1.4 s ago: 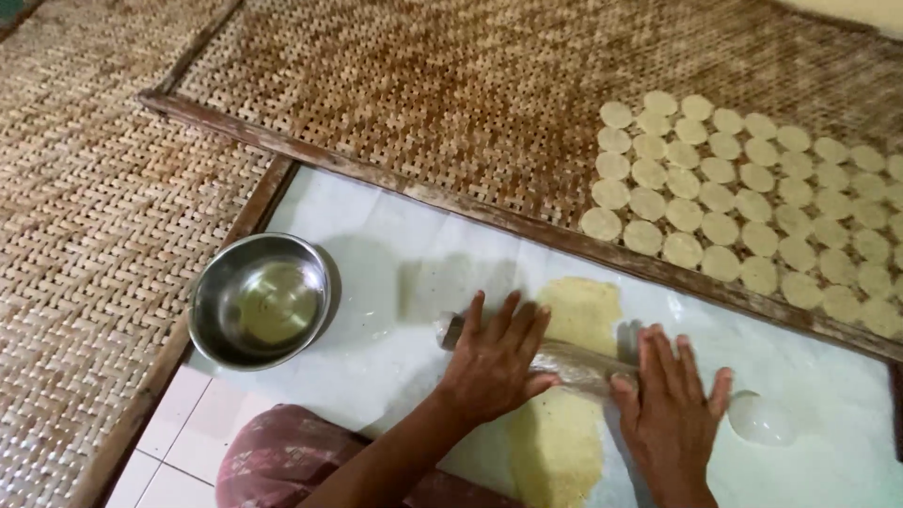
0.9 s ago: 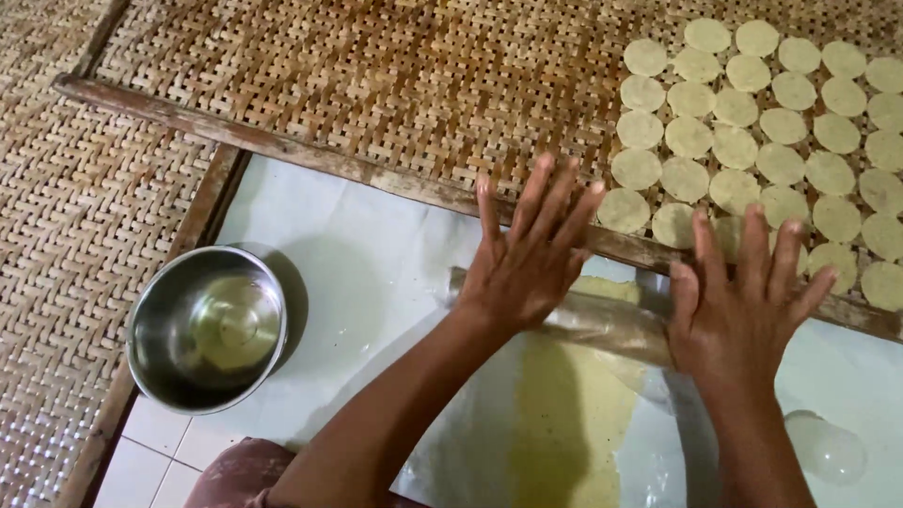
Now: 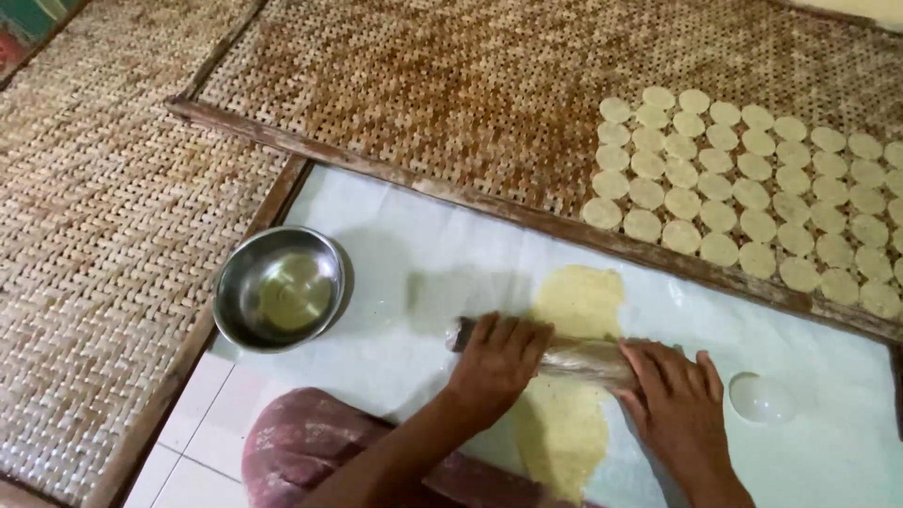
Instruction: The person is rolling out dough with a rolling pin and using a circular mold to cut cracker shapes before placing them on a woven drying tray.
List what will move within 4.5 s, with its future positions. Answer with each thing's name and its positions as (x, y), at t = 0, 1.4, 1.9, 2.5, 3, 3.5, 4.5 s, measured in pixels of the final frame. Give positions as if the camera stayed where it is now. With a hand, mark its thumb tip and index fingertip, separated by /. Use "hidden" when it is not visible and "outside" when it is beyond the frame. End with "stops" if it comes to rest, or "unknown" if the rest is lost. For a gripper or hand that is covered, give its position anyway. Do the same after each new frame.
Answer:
plastic-wrapped wooden rolling pin: (567, 357) (572, 355) (565, 377) (564, 420) (566, 403) (567, 364) (581, 442)
left hand: (535, 360)/(544, 322) (564, 333)/(552, 268) (533, 351)/(524, 298) (537, 419)/(516, 360) (545, 396)/(522, 336) (553, 324)/(538, 266) (519, 486)/(520, 418)
right hand: (617, 394)/(628, 342) (662, 358)/(664, 312) (626, 361)/(628, 323) (636, 429)/(648, 388) (636, 388)/(644, 350) (632, 335)/(644, 295) (599, 506)/(647, 457)

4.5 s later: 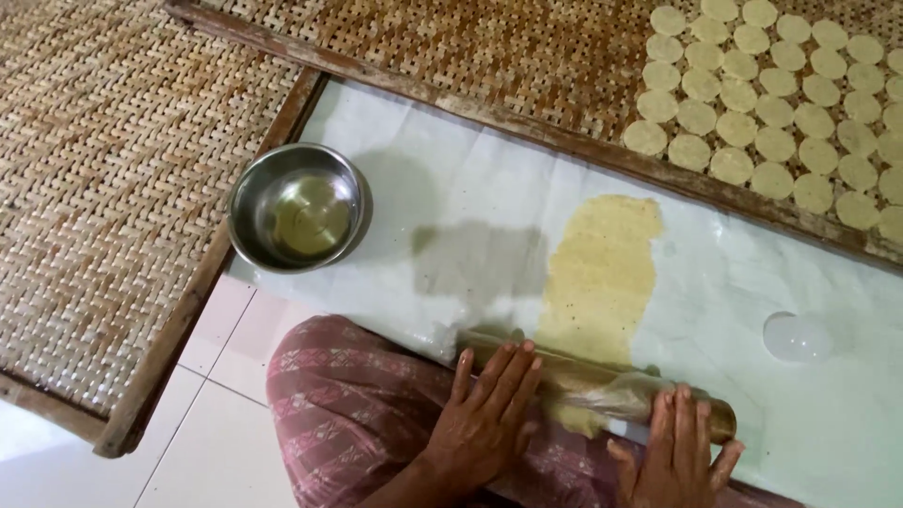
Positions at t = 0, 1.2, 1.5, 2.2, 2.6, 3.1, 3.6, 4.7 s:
plastic-wrapped wooden rolling pin: (597, 385) (585, 374) (594, 379) (615, 277) (617, 228) (607, 313) (601, 288) (623, 304)
left hand: (532, 427)/(535, 361) (569, 397)/(572, 346) (609, 405)/(623, 361) (630, 259)/(616, 185) (627, 147)/(636, 84) (577, 324)/(574, 269) (582, 302)/(575, 242) (566, 314)/(583, 268)
right hand: (612, 446)/(663, 400) (640, 423)/(645, 371) (654, 413)/(654, 366) (650, 278)/(678, 231) (663, 170)/(689, 125) (623, 348)/(657, 294) (623, 325)/(648, 269) (642, 346)/(675, 299)

